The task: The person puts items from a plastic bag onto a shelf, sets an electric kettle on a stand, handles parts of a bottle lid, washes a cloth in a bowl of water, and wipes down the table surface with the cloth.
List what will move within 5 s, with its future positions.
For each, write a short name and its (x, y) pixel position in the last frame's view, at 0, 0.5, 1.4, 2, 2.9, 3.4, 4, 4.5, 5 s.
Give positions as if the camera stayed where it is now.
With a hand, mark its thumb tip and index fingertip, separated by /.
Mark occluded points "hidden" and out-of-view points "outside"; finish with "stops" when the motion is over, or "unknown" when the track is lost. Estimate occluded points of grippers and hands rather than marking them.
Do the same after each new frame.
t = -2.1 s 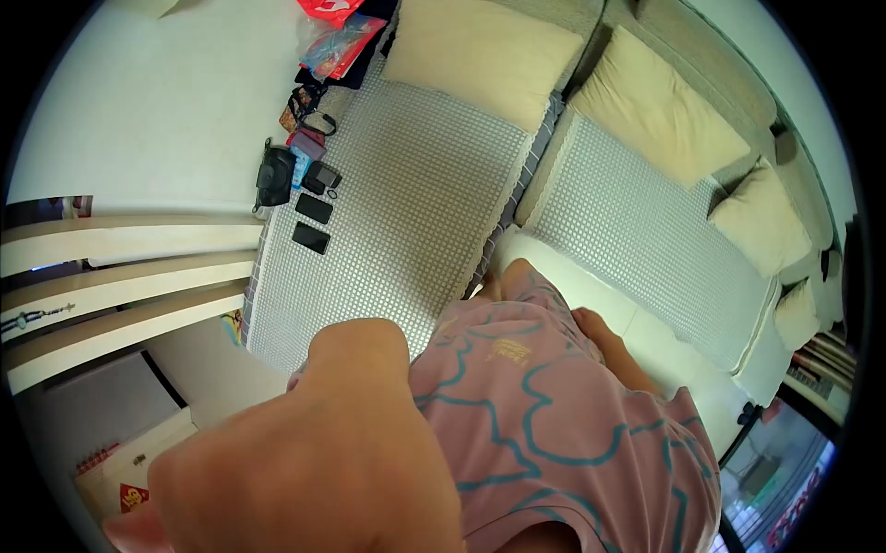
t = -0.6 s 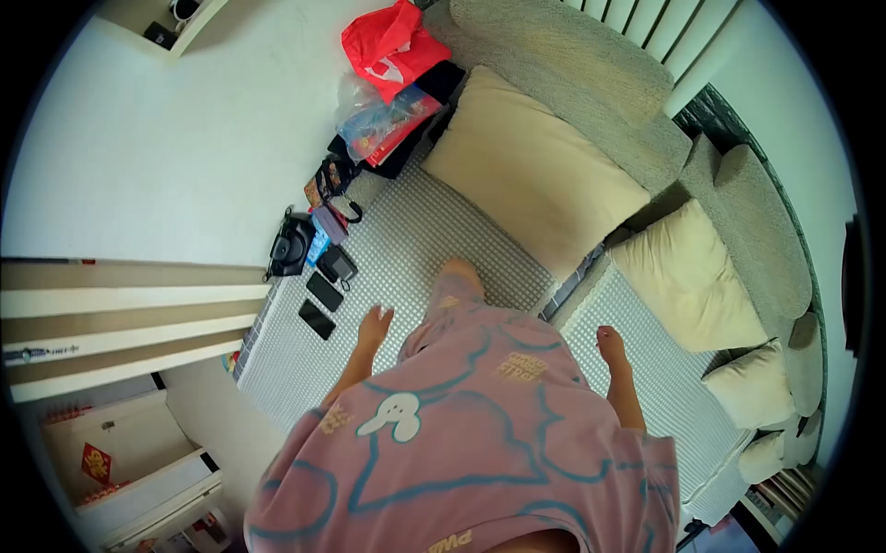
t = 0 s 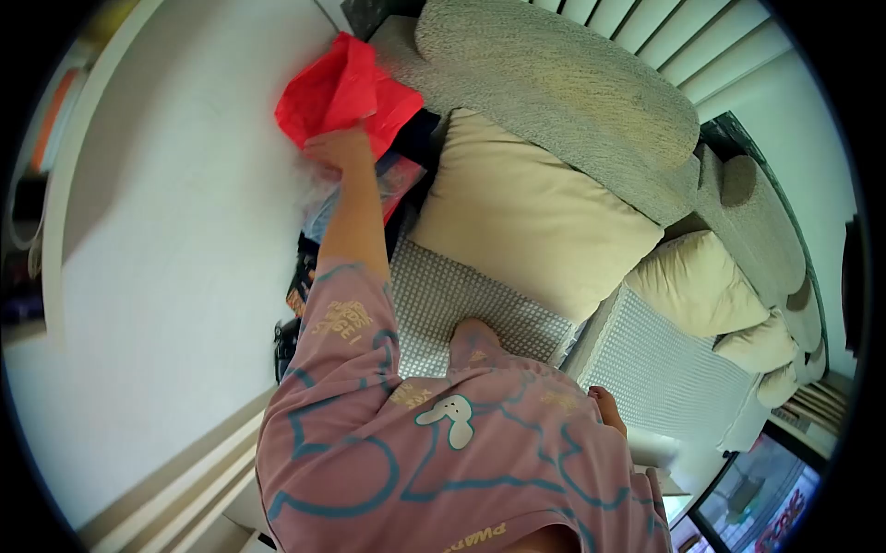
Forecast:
red plastic bag: (346, 97) (346, 101) (453, 260) (503, 265) (480, 275) (514, 240) (529, 208) (531, 275) (547, 258)
clear plastic bag with blue label: (339, 194) (339, 194) (339, 194) (346, 187) (393, 177) (560, 316) (522, 292) (347, 174) (388, 185)
left hand: (348, 124)/(302, 147) (329, 126)/(326, 119) (400, 279)/(413, 232) (389, 195)/(372, 177) (322, 214)/(345, 196) (473, 332)/(418, 294) (517, 297)/(500, 257) (338, 164)/(302, 145) (535, 309)/(540, 270)
right hand: (590, 390)/(590, 387) (577, 356)/(579, 350) (529, 274)/(515, 256) (516, 262)/(511, 247) (494, 265)/(484, 260) (562, 306)/(545, 294) (545, 278)/(533, 265) (560, 273)/(545, 266) (570, 282)/(554, 259)

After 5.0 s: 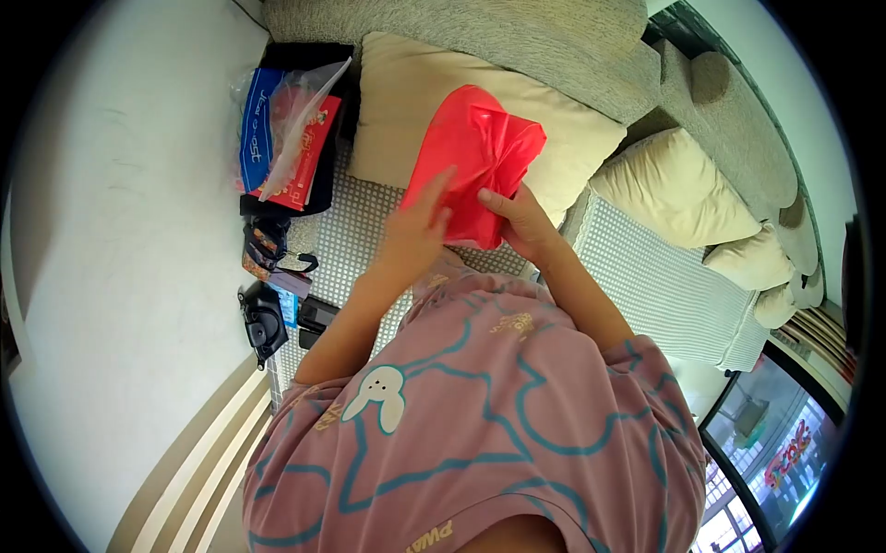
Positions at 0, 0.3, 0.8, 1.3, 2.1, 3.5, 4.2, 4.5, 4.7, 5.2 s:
red plastic bag: (473, 163) (452, 198) (469, 196) (445, 193) (531, 207) (604, 281) (609, 270) (612, 295) (608, 301) (610, 326)
left hand: (457, 220)/(455, 175) (331, 182)/(311, 150) (459, 240)/(453, 214) (356, 148)/(356, 130) (464, 166)/(467, 159) (582, 231)/(612, 224) (659, 343)/(672, 334) (656, 375)/(666, 359) (653, 382)/(660, 365) (652, 405)/(673, 386)
right hand: (491, 183)/(476, 161) (522, 205)/(507, 181) (544, 203)/(524, 188) (527, 226)/(518, 207) (575, 247)/(577, 240) (684, 302)/(692, 297) (559, 267)/(549, 248) (536, 247)/(527, 227) (527, 242)/(519, 223) (524, 239)/(515, 219)

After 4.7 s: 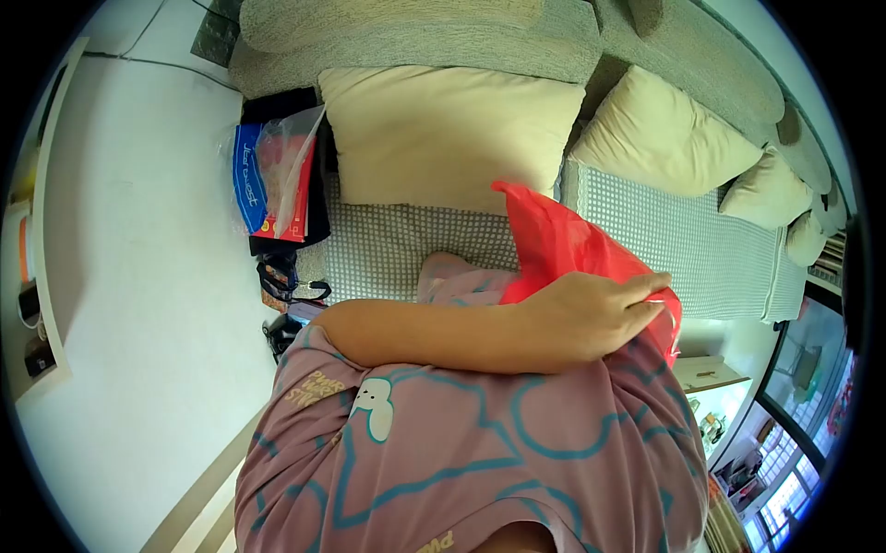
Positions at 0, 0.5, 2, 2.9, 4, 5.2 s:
red plastic bag: (574, 252) (580, 276) (570, 279) (575, 273) (526, 174) (420, 303)
left hand: (632, 323)/(639, 302) (634, 349)/(660, 322) (624, 361)/(672, 337) (555, 213)/(595, 203) (428, 215)/(430, 159) (457, 238)/(445, 192)
right hand: (492, 219)/(482, 203) (486, 216)/(475, 200) (485, 214)/(475, 199) (511, 169)/(503, 155) (608, 188)/(615, 185) (421, 256)/(419, 131)

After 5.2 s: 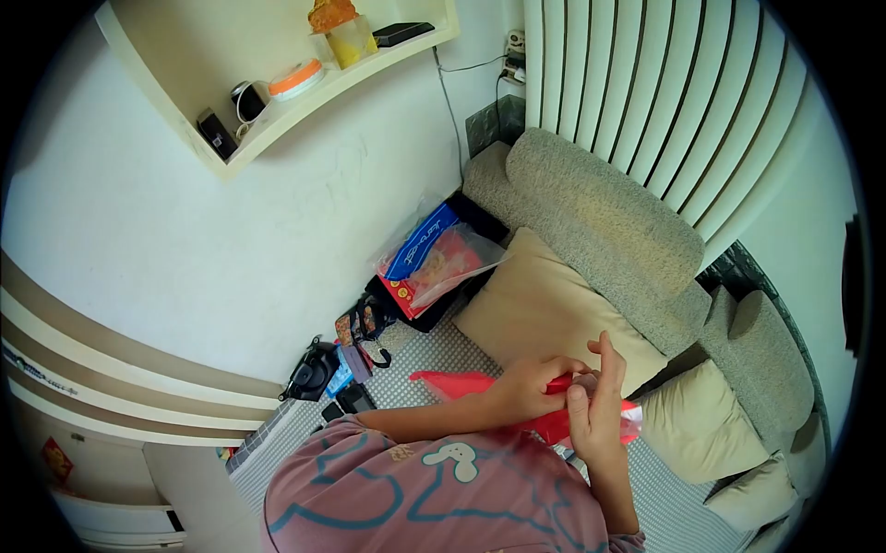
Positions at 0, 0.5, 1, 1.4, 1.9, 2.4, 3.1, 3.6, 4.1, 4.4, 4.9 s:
red plastic bag: (533, 412) (515, 382) (534, 398) (538, 385) (543, 380) (541, 373) (530, 370) (530, 371) (531, 371) (526, 369) (524, 367)
left hand: (572, 394)/(581, 369) (530, 299)/(534, 275) (289, 59)/(279, 70) (352, 27)/(298, 2) (358, 30)/(306, 5) (315, 5)/(303, 2) (311, 14)/(314, 17) (308, 7)/(302, 8) (311, 2)/outside outside (322, 9)/outside
right hand: (571, 386)/(607, 334) (544, 410)/(543, 397) (562, 425)/(558, 413) (568, 419)/(565, 408) (573, 408)/(574, 399) (566, 404)/(566, 393) (560, 400)/(558, 390) (558, 400)/(556, 392) (559, 397)/(558, 390) stops

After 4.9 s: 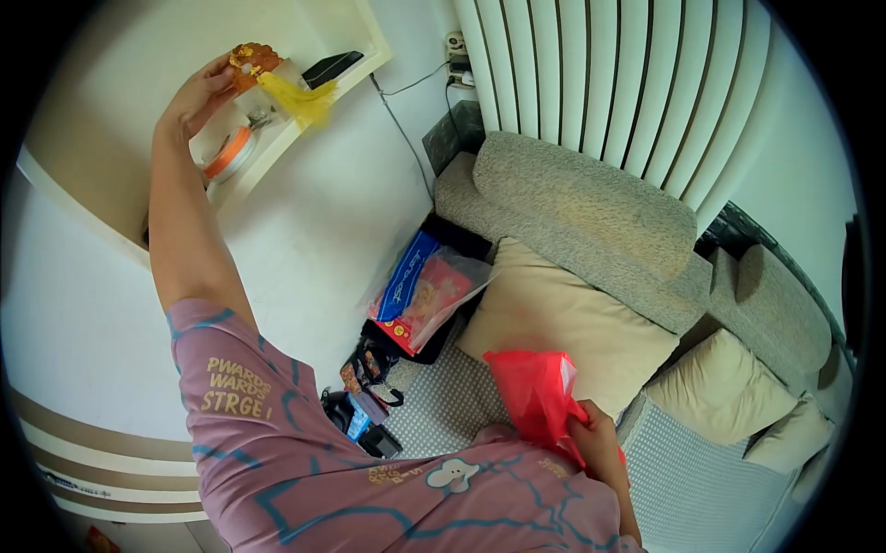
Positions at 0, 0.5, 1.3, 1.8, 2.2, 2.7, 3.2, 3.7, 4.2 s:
amber ornament with clear base and yellow tassel: (260, 80) (258, 84) (306, 35) (308, 41) (310, 39) (306, 39) (315, 34) (303, 29) (296, 32)
left hand: (235, 69)/(242, 54) (234, 61)/(240, 58) (285, 11)/(270, 22) (287, 13)/(266, 25) (313, 18)/(280, 27) (310, 23)/(283, 12) (326, 29)/(337, 24) (343, 48)/(351, 45) (353, 50)/(349, 56)

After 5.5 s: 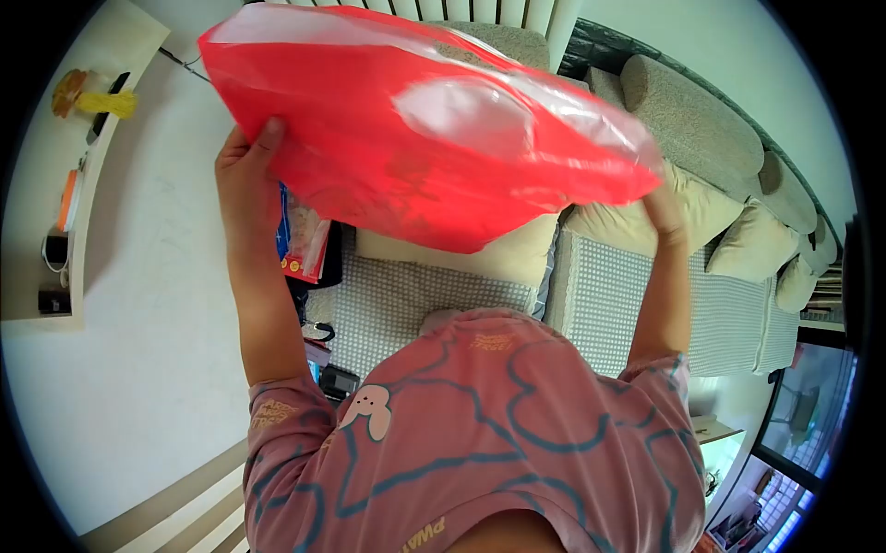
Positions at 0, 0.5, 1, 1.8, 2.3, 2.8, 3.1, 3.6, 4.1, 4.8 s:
red plastic bag: (429, 131) (442, 145) (428, 264) (423, 265) (409, 257) (427, 325) (416, 341) (400, 324) (393, 305) (401, 296)
clear plastic bag with blue label: (295, 224) (295, 224) (295, 224) (295, 224) (295, 224) (295, 224) (295, 224) (295, 224) (291, 204) (257, 152)
left hand: (277, 120)/(281, 104) (331, 186)/(337, 172) (329, 269)/(321, 265) (467, 298)/(484, 275) (431, 300)/(446, 277) (326, 281)/(339, 270) (429, 326)/(476, 328) (352, 273)/(378, 267) (307, 231)/(294, 226) (245, 175)/(242, 172)
right hand: (623, 159)/(623, 124) (561, 186)/(537, 177) (518, 230)/(512, 249) (411, 244)/(392, 205) (401, 222)/(395, 208) (406, 312)/(397, 308) (430, 340)/(404, 322) (452, 311)/(432, 295) (455, 326)/(441, 302) (450, 326)/(455, 301)

